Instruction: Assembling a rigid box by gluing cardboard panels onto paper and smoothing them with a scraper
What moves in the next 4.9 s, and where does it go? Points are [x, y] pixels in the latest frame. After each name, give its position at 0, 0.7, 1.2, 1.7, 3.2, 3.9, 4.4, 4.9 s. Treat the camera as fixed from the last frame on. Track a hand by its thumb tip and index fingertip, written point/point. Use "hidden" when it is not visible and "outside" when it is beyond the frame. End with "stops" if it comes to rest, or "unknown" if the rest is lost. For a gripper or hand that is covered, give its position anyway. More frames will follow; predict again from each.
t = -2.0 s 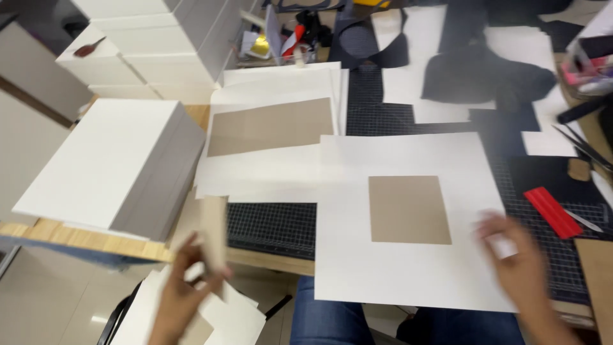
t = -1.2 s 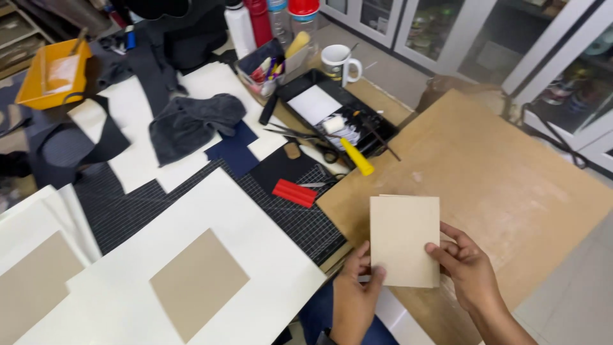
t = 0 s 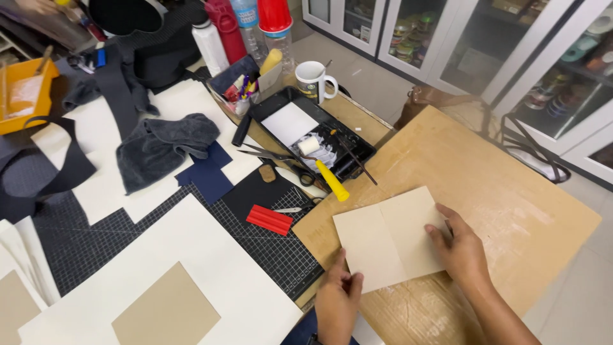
glue roller with yellow handle: [321, 168] [321, 165] [327, 153] [297, 129] [317, 136] [333, 146] [319, 143] [337, 158]
left hand: [360, 275]/[342, 251] [331, 227]/[329, 214] [338, 207]/[341, 194] [335, 213]/[338, 204] [343, 228]/[349, 208] [313, 284]/[315, 288] [361, 286]/[359, 287] [352, 274]/[358, 267]
right hand: [432, 227]/[438, 208] [325, 188]/[330, 166] [337, 160]/[333, 149] [306, 139]/[299, 126] [322, 143]/[319, 133] [344, 141]/[343, 149] [328, 145]/[328, 145] [343, 160]/[343, 158]

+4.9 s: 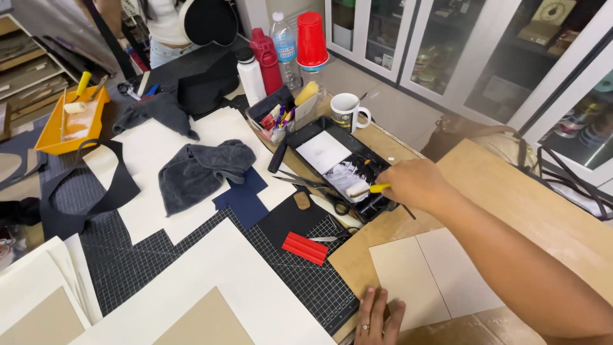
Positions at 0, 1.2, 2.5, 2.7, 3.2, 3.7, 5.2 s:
glue roller with yellow handle: [377, 188] [474, 293] [467, 258] [501, 305] [513, 311] [521, 318] [558, 317]
left hand: [397, 311]/[403, 304] [391, 337]/[403, 312] [393, 338]/[399, 319] [395, 341]/[399, 320] [391, 339]/[399, 319] [393, 336]/[397, 317] [383, 344]/[405, 324]
right hand: [386, 191]/[384, 189] [496, 328]/[489, 297] [492, 281]/[480, 268] [523, 321]/[509, 305] [542, 328]/[531, 320] [546, 339]/[534, 313] outside/[580, 324]

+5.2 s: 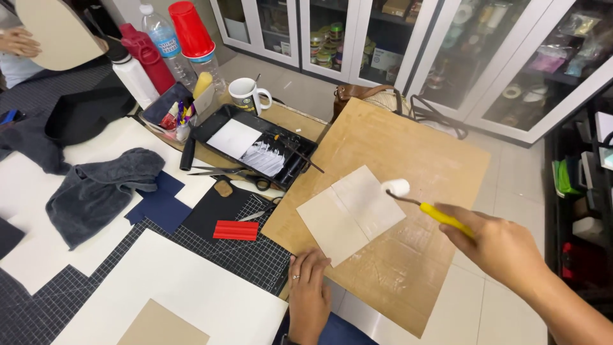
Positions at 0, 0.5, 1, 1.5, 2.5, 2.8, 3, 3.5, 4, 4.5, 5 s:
glue roller with yellow handle: [425, 207] [406, 184] [407, 181] [407, 181] [400, 240] [356, 198] [384, 245] [382, 252] [296, 167] [275, 163] [362, 244]
left hand: [319, 285]/[330, 260] [367, 263]/[366, 242] [379, 257]/[370, 238] [386, 257]/[377, 238] [340, 259]/[319, 241] [337, 262]/[320, 242] [337, 260]/[319, 241] [338, 260]/[320, 243] [335, 264]/[319, 246] [333, 262]/[318, 249] [342, 280]/[316, 256]
right hand: [444, 230]/[439, 206] [414, 200]/[415, 201] [411, 198]/[415, 198] [411, 199]/[415, 196] [415, 256]/[405, 238] [369, 215]/[364, 201] [398, 255]/[388, 240] [397, 265]/[388, 248] [306, 175]/[300, 163] [282, 167]/[276, 162] [371, 251]/[363, 236]

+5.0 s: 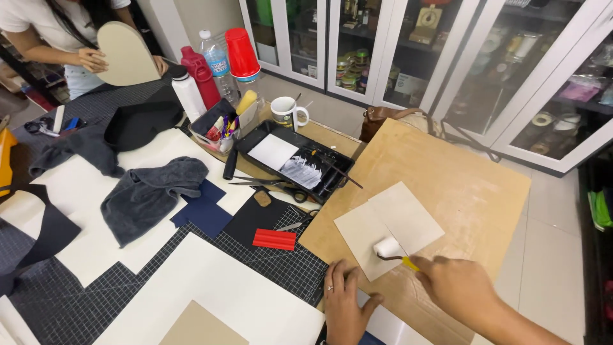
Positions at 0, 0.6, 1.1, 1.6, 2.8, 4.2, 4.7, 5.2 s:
glue roller with yellow handle: [406, 261] [390, 245] [379, 241] [366, 237] [383, 236] [418, 227] [429, 218] [438, 214]
left hand: [387, 295]/[359, 269] [367, 292]/[353, 274] [368, 293]/[348, 267] [361, 287]/[345, 261] stops
right hand: [417, 268]/[407, 253] [399, 256]/[397, 248] [389, 256]/[385, 246] [377, 252]/[376, 243] [391, 247]/[389, 238] [430, 234]/[422, 223] [440, 226]/[436, 218] [447, 219]/[445, 215]

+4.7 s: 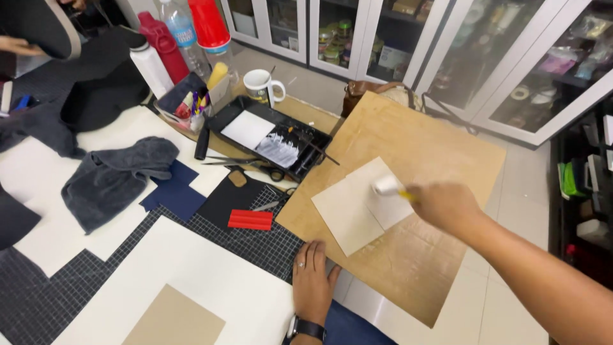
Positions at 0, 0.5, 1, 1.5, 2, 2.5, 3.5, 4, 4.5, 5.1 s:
glue roller with yellow handle: [404, 195] [413, 190] [455, 217] [377, 234] [455, 190] [364, 214] [357, 171] [406, 145] [401, 151] [447, 228]
right hand: [415, 202]/[412, 194] [421, 194]/[420, 191] [477, 227]/[459, 213] [399, 231]/[379, 229] [479, 187]/[456, 182] [388, 208]/[367, 206] [371, 167]/[354, 165] [422, 139]/[407, 137] [417, 148]/[402, 145] [455, 237]/[450, 221]

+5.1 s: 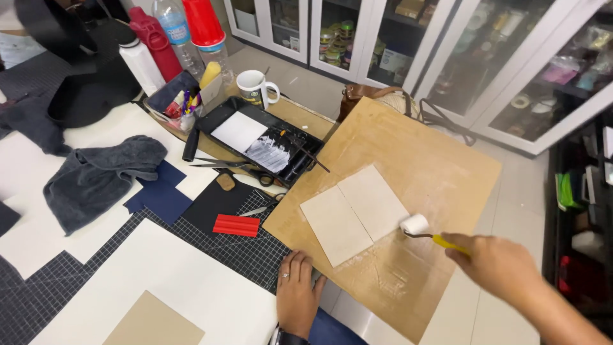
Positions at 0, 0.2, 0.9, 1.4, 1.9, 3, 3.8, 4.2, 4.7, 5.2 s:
small beige cardboard panel: [374, 203] [374, 203] [374, 203] [374, 203] [374, 203] [374, 203] [381, 203] [414, 213] [418, 211] [402, 232]
glue roller with yellow handle: [438, 240] [396, 212] [331, 216] [353, 216] [375, 226] [283, 171] stops
left hand: [326, 276]/[312, 260] [326, 276]/[313, 260] [324, 275]/[311, 261] [324, 276]/[312, 261] [325, 275]/[311, 262] [333, 264]/[331, 253] [348, 183]/[351, 156] [371, 188]/[369, 169] [409, 233]/[455, 184] [400, 273]/[358, 165]
right hand: [445, 249]/[442, 233] [407, 224]/[400, 209] [341, 232]/[340, 216] [359, 233]/[356, 216] [384, 243]/[380, 224] [324, 205]/[322, 189] [392, 239]/[393, 231] [444, 235]/[441, 236] [468, 236]/[461, 232] [412, 282]/[411, 218]

